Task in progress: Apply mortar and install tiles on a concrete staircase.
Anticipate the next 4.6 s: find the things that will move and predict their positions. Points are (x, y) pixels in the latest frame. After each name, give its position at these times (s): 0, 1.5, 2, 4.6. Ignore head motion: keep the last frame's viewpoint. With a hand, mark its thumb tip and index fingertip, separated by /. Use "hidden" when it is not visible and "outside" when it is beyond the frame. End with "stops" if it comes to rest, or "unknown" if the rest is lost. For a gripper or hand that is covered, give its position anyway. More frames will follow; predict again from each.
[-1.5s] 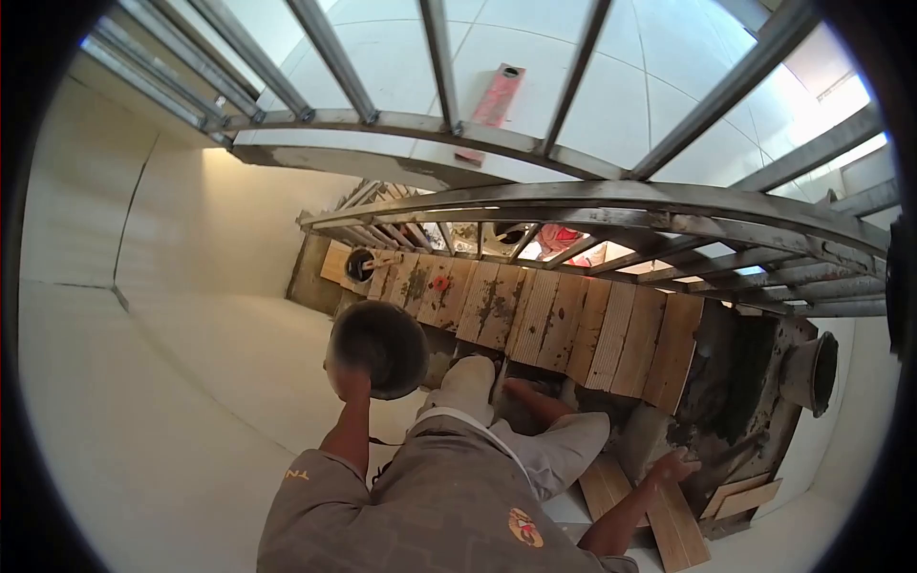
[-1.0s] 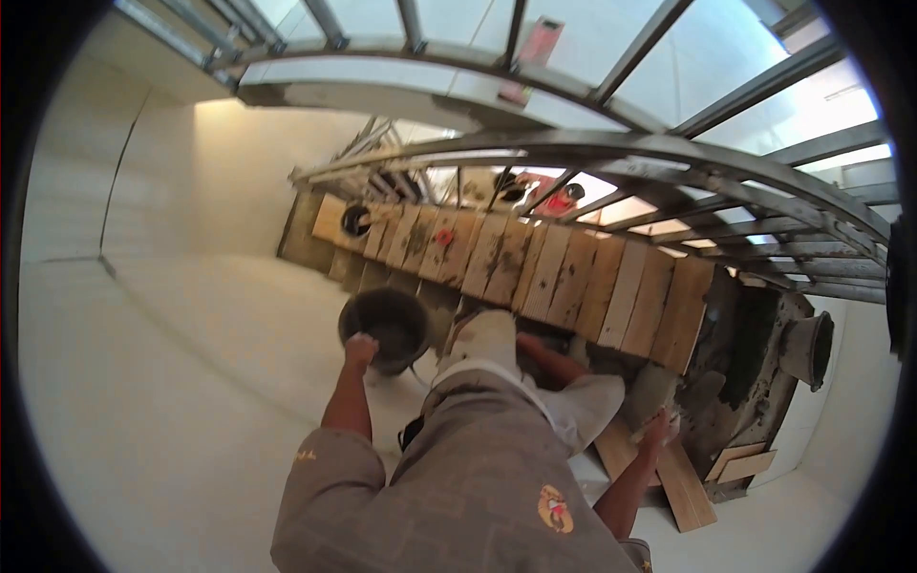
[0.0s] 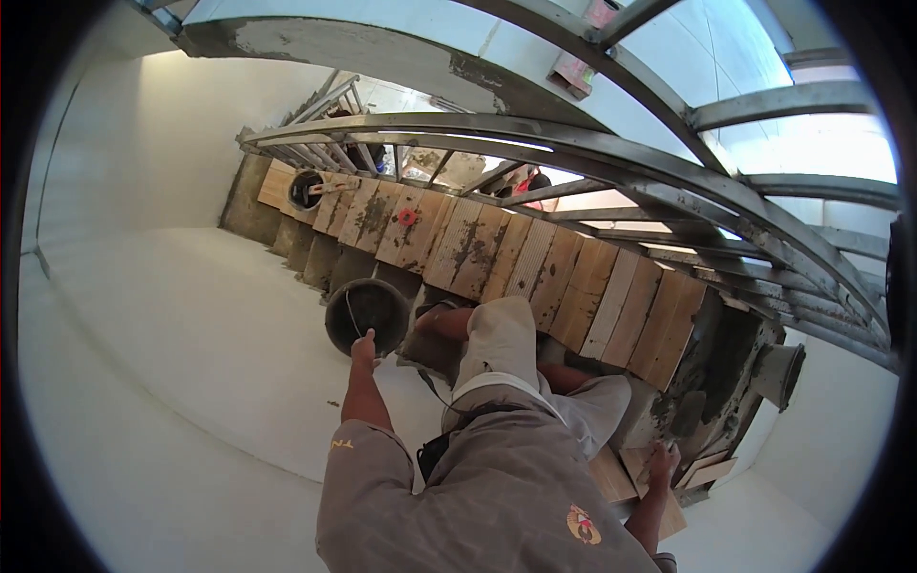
black bucket: (367, 318) (385, 307) (385, 307) hidden
mortar trowel with wooden handle: (682, 423) (669, 405) (652, 448) (486, 321)
left hand: (370, 328)/(371, 338) (402, 336)/(393, 349) (450, 272)/(435, 276) unknown
right hand: (660, 441)/(661, 444) (651, 435)/(652, 438) (619, 467)/(619, 470) (479, 312)/(473, 317)

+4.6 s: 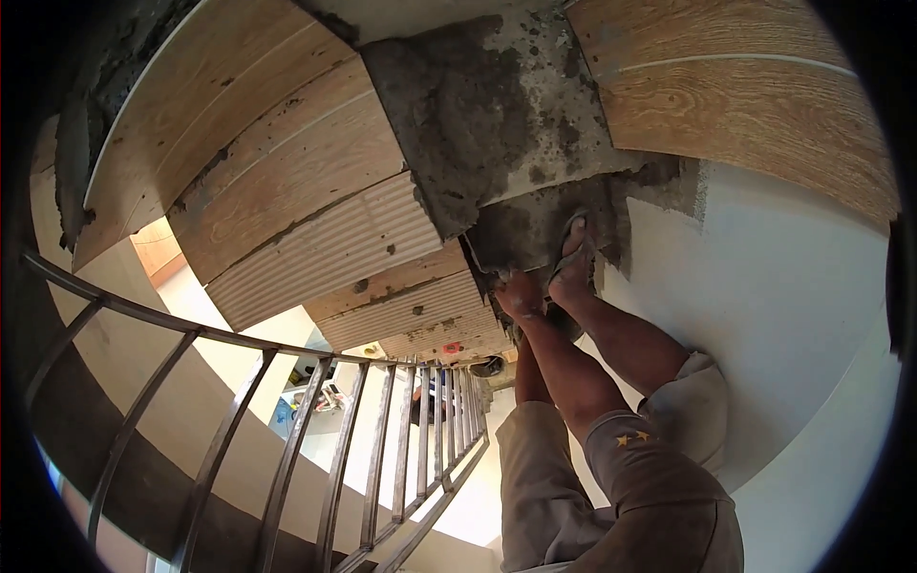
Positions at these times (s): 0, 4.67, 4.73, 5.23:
mortar trowel with wooden handle: (500, 251) (533, 274) (528, 257) (563, 248)
right hand: (497, 283)/(507, 275) (531, 313)/(551, 298) (531, 296)/(550, 281) (566, 289)/(582, 270)

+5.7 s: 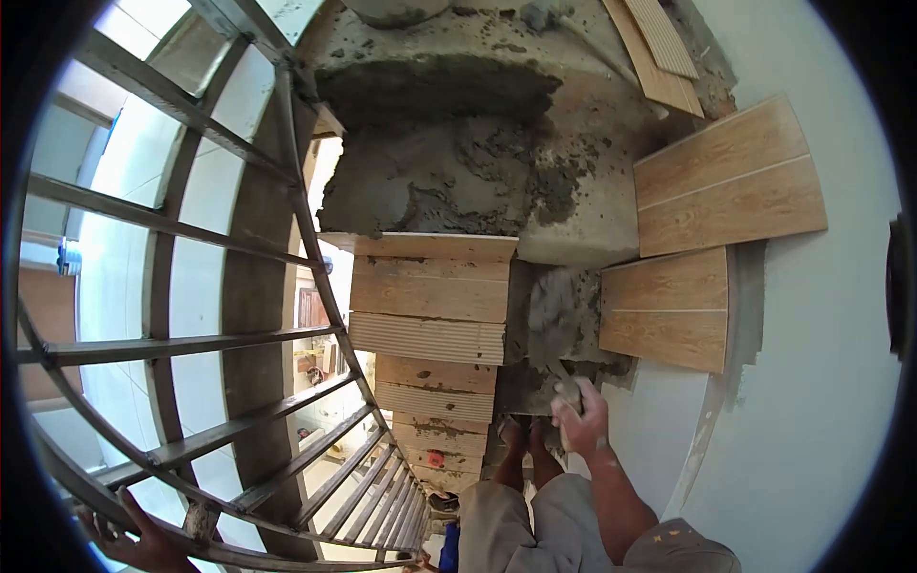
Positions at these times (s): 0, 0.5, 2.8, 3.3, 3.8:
mortar trowel with wooden handle: (560, 380) (492, 226) (543, 399) (526, 386) (561, 397)
right hand: (558, 403)/(563, 390) (513, 272)/(501, 288) (528, 427)/(540, 423) (523, 399)/(528, 402) (552, 426)/(563, 420)

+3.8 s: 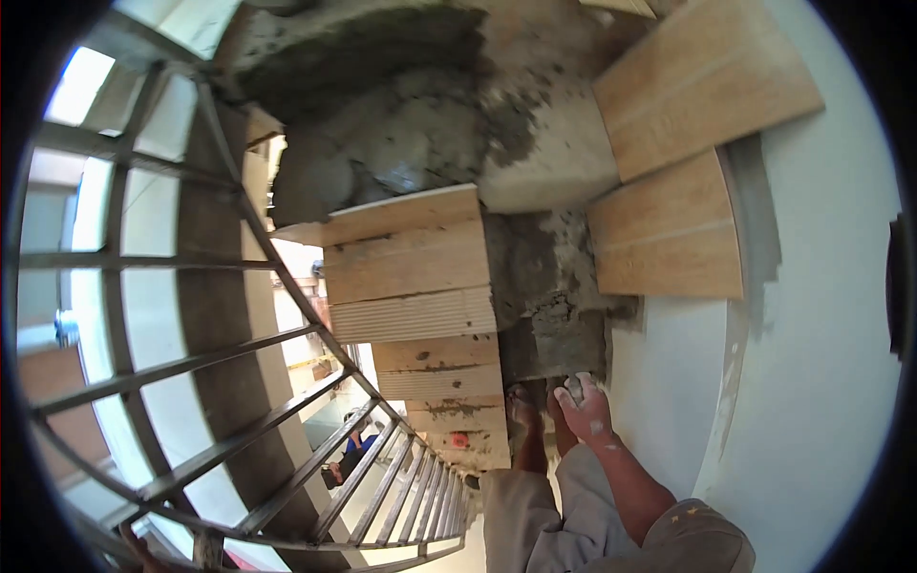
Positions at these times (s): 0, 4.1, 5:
mortar trowel with wooden handle: (562, 354) (533, 352) (550, 353)
right hand: (559, 388)/(570, 379) (523, 409)/(531, 392) (526, 396)/(533, 396)

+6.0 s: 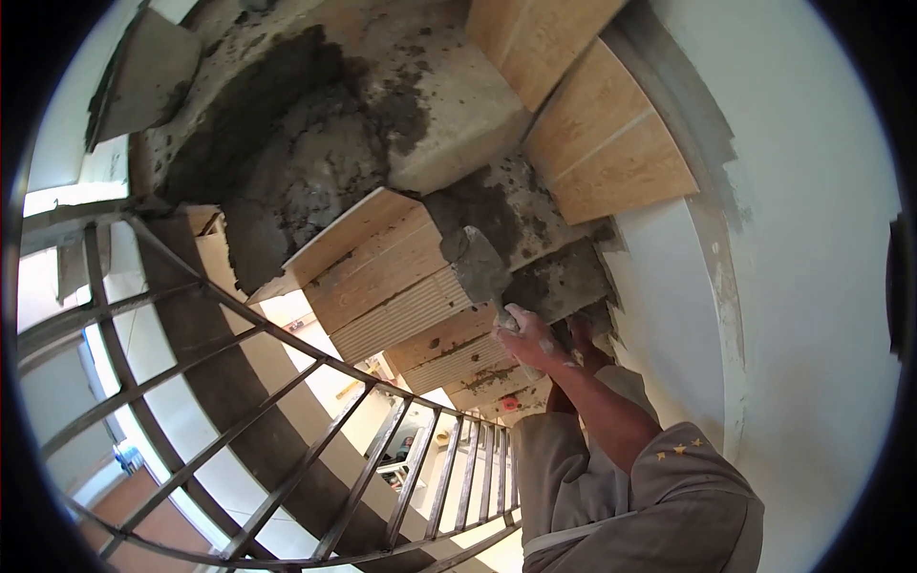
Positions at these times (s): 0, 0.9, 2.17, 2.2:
mortar trowel with wooden handle: (483, 272) (544, 283) (500, 274) (500, 275)
right hand: (500, 332)/(501, 321) (541, 329)/(551, 321) (504, 328)/(518, 312) (505, 328)/(519, 312)

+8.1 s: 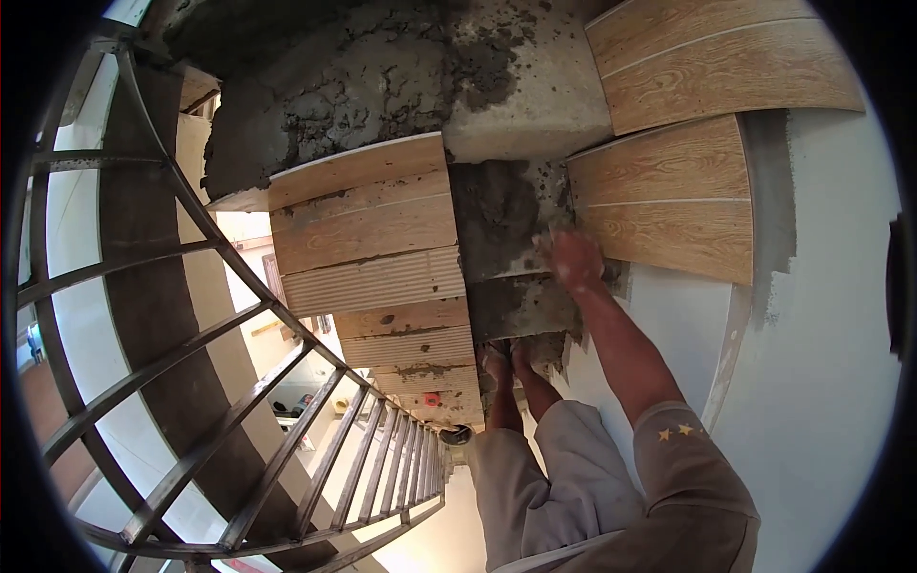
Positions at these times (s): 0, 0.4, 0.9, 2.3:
mortar trowel with wooden handle: (524, 218) (522, 202) (381, 97) (278, 96)
right hand: (536, 250)/(554, 245) (557, 243)/(575, 234) (471, 163)/(488, 172) (298, 98)/(305, 131)

